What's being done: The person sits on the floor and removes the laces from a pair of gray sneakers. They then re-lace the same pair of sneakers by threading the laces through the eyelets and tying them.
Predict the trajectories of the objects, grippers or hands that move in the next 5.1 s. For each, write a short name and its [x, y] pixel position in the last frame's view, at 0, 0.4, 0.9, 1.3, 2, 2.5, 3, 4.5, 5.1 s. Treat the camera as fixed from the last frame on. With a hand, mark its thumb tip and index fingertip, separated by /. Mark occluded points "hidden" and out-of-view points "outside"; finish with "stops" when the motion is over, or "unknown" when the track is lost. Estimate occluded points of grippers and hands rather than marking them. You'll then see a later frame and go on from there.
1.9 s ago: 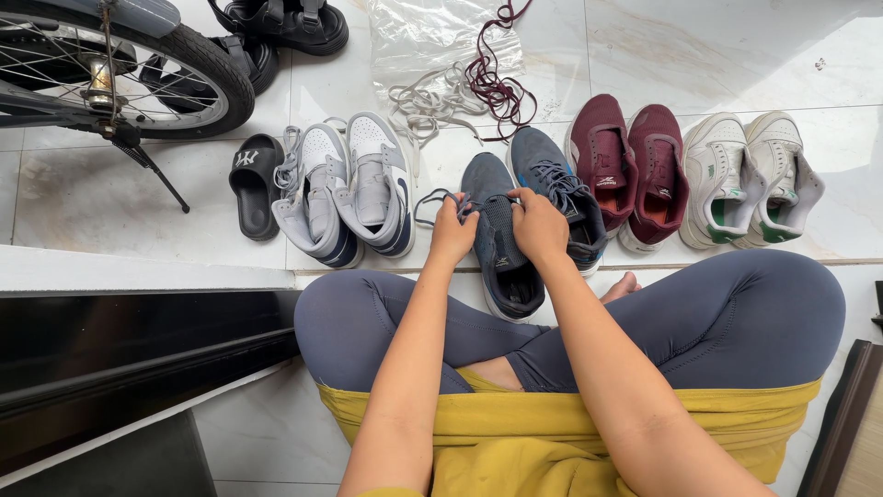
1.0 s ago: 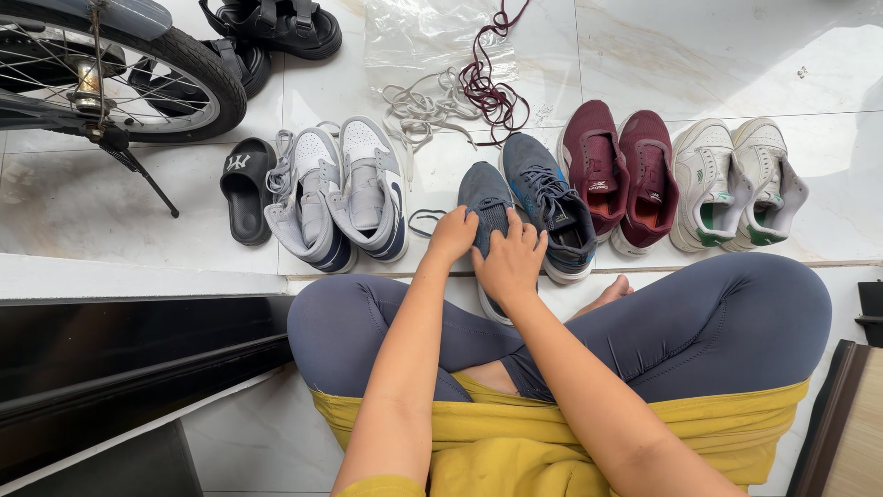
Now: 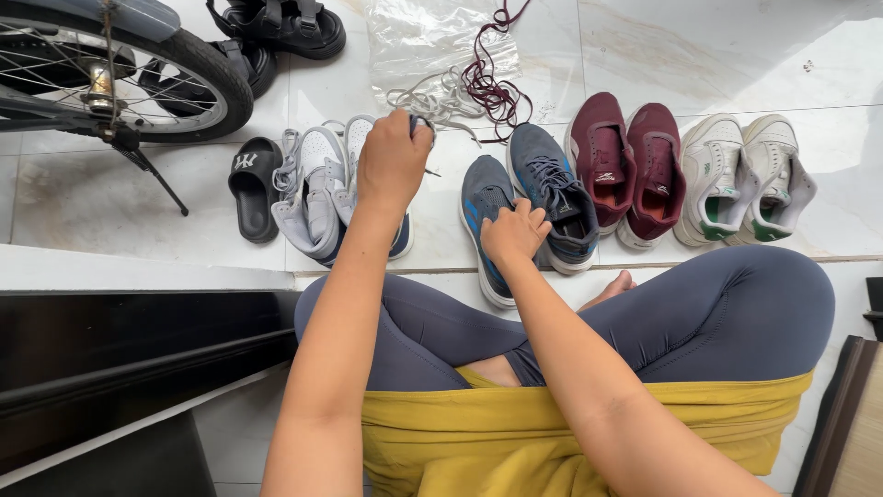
gray and blue sneaker (left foot): [495, 228] [490, 239] [490, 239] [488, 229] [477, 210] [436, 197] stops
gray and blue sneaker (right foot): [555, 196] [555, 196] [555, 196] [555, 196] [536, 182] [506, 215] [508, 220] stops
gray shoelace: [419, 130] [464, 207] [482, 188] [565, 3] [562, 54] stops
gray shoelace: [552, 181] [552, 181] [552, 181] [552, 181] [552, 181] [552, 181] [508, 203] [511, 201] [504, 205]
left hand: [419, 130]/[407, 139] [476, 186]/[467, 180] [468, 225]/[440, 218] [496, 243]/[457, 227] [464, 236]/[444, 206] [423, 223]/[404, 198] [504, 239]/[500, 212] [494, 207]/[506, 207] [498, 209]/[501, 211]
right hand: [487, 226]/[505, 219] [460, 228]/[478, 160] [491, 163]/[493, 157] [554, 22]/outside [551, 247]/[551, 218] [504, 287]/[505, 262] [534, 226]/[531, 218] [530, 183]/[526, 186] [522, 213]/[527, 179]

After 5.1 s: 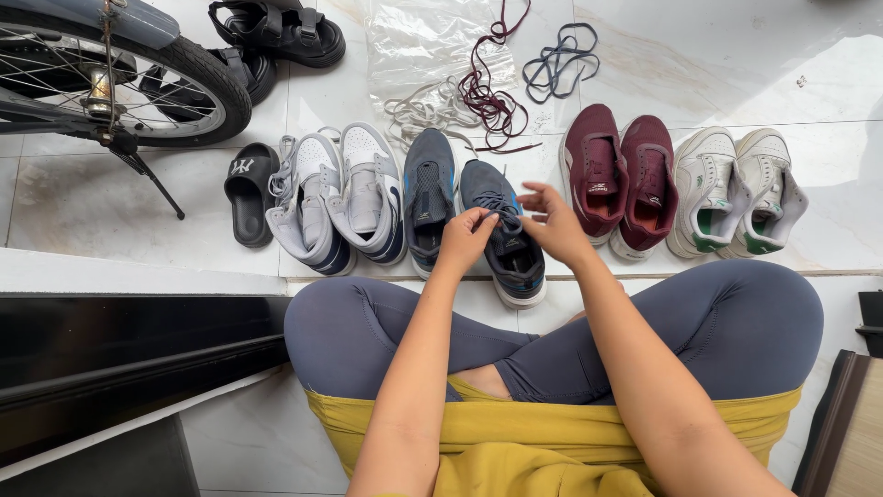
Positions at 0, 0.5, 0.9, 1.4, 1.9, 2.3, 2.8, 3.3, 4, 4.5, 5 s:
gray and blue sneaker (right foot): [504, 231] [506, 231] [503, 232] [500, 194] [506, 199] [492, 200] [503, 201] [506, 212] [497, 213] [499, 214] [506, 214]
left hand: [495, 215]/[498, 217] [507, 231]/[502, 206] [418, 178]/[371, 179] [507, 235]/[477, 235] [494, 240]/[480, 212] [488, 247]/[471, 220] [499, 245]/[488, 220] [496, 245]/[484, 226] [517, 238]/[522, 232] [516, 232]/[515, 232] [448, 219]/[413, 203]
right hand: [518, 219]/[524, 185] [538, 196]/[540, 185] [603, 176]/[633, 157] [537, 224]/[542, 211] [526, 234]/[544, 208] [505, 239]/[512, 238] [499, 230]/[504, 214] [528, 240]/[562, 248] [531, 242]/[542, 236] stops

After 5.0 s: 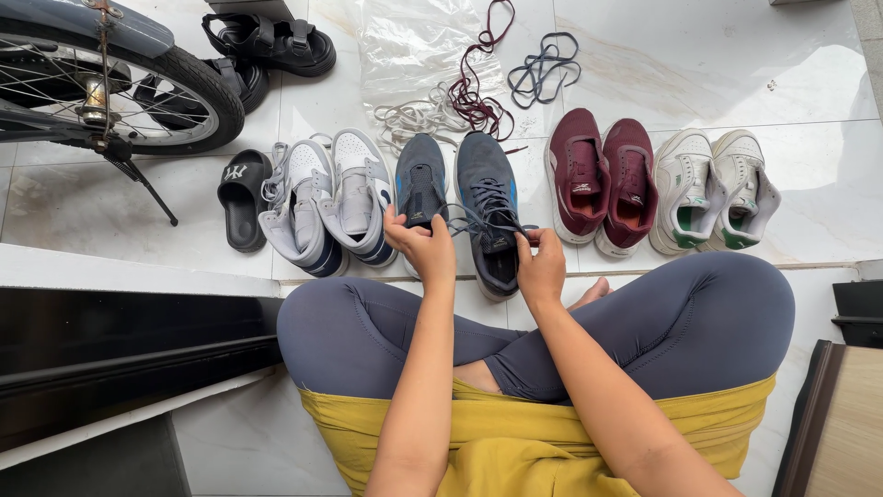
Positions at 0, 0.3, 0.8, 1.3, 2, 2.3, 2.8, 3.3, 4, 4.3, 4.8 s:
gray and blue sneaker (right foot): [490, 213] [490, 211] [490, 212] [515, 211] [506, 204] stops
gray shoelace: [481, 213] [486, 209] [487, 210] [497, 204] [501, 203] [503, 204] [504, 206] [499, 204] [501, 207] [509, 210] [499, 201]
left hand: [434, 218]/[400, 203] [518, 233]/[521, 224] [518, 230]/[515, 238] [414, 217]/[421, 211] [489, 236]/[482, 228] stops
right hand: [518, 234]/[528, 238] [519, 238]/[528, 237] [522, 234]/[527, 239] [542, 230]/[547, 237] [501, 228]/[502, 223] [503, 226]/[496, 228] [536, 238]/[532, 237] [517, 228]/[528, 208] [522, 238]/[521, 250] [587, 231]/[588, 235] [493, 238]/[497, 216]

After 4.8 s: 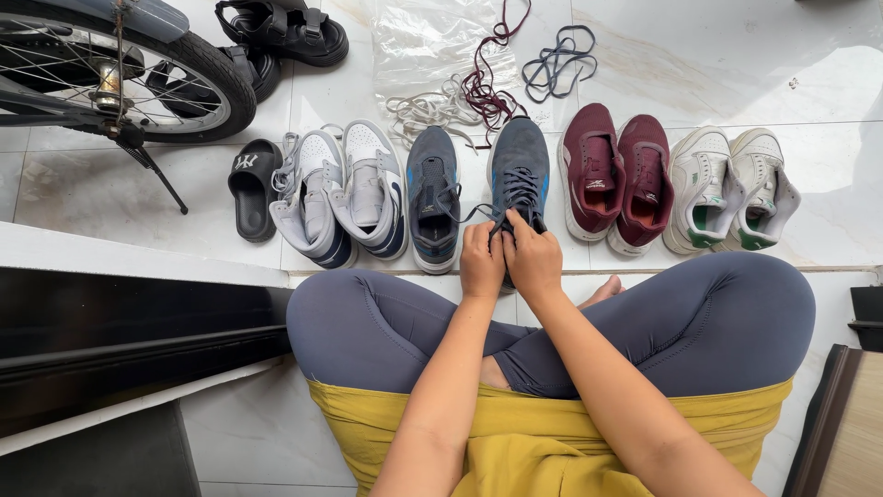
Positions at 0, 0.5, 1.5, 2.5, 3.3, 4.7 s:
left hand: [497, 232]/[493, 224] [502, 230]/[497, 224] [495, 229]/[490, 221] [497, 184]/[507, 180] [537, 236]/[521, 234] [535, 240]/[520, 244]
right hand: [507, 233]/[511, 211] [516, 233]/[529, 251] [528, 239]/[549, 218] [534, 248]/[538, 230] [526, 249]/[532, 227] [533, 227]/[524, 217]

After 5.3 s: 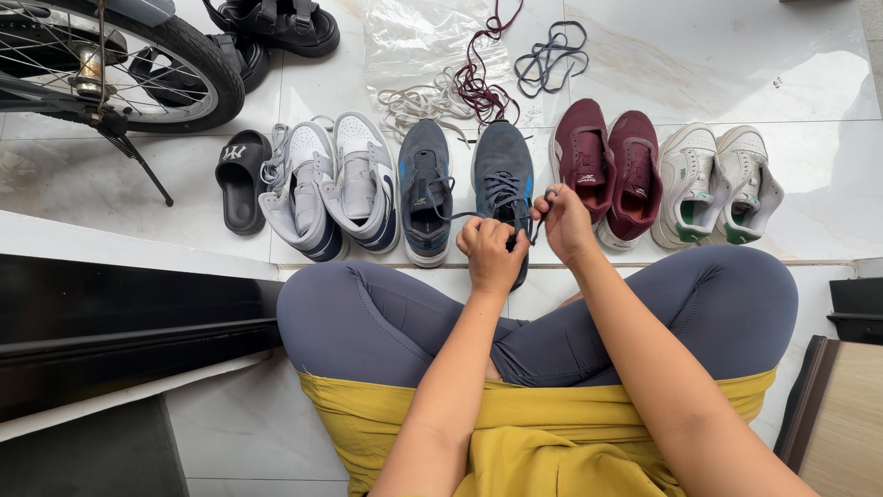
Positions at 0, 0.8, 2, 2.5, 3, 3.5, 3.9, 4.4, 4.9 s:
gray and blue sneaker (right foot): [502, 200] [499, 202] [515, 206] [507, 207] [518, 205] [504, 204] [520, 205] [499, 204] [510, 203]
left hand: [523, 235]/[514, 237] [521, 234]/[511, 234] [490, 226]/[486, 224] [486, 226]/[482, 224] [493, 228]/[488, 224] [482, 225]/[479, 223] [494, 229]/[490, 226] stops
right hand: [539, 204]/[545, 196] [522, 221]/[530, 223] [520, 220]/[514, 226] [540, 209]/[549, 194] [522, 213]/[522, 224] [565, 207]/[589, 191] [503, 218]/[507, 229] [563, 216]/[572, 224] [523, 214]/[525, 199]

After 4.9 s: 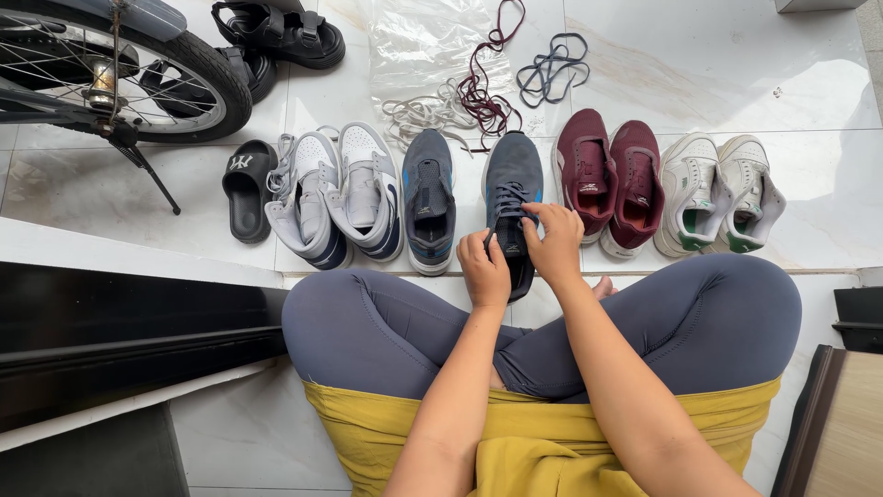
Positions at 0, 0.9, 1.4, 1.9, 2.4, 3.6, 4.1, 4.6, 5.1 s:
gray and blue sneaker (right foot): [513, 211] [508, 212] [515, 211] [511, 211] [505, 212] [497, 213] stops
gray shoelace: [510, 202] [509, 215] [515, 209] [514, 211] [506, 204] [485, 198] [496, 207] [442, 206] [482, 203]
left hand: [494, 237]/[488, 233] [491, 238]/[487, 230] [495, 241]/[490, 228] [493, 245]/[498, 230] [491, 242]/[491, 228] [459, 202]/[441, 163] [478, 221]/[476, 221] [347, 167]/[340, 160] [515, 234]/[523, 211]
right hand: [526, 223]/[528, 207] [520, 270]/[521, 277] [509, 215]/[500, 206] [524, 196]/[522, 191] [515, 252]/[530, 237] [521, 261]/[530, 234] [523, 263]/[533, 236] [524, 256]/[530, 238] [520, 252]/[528, 235]

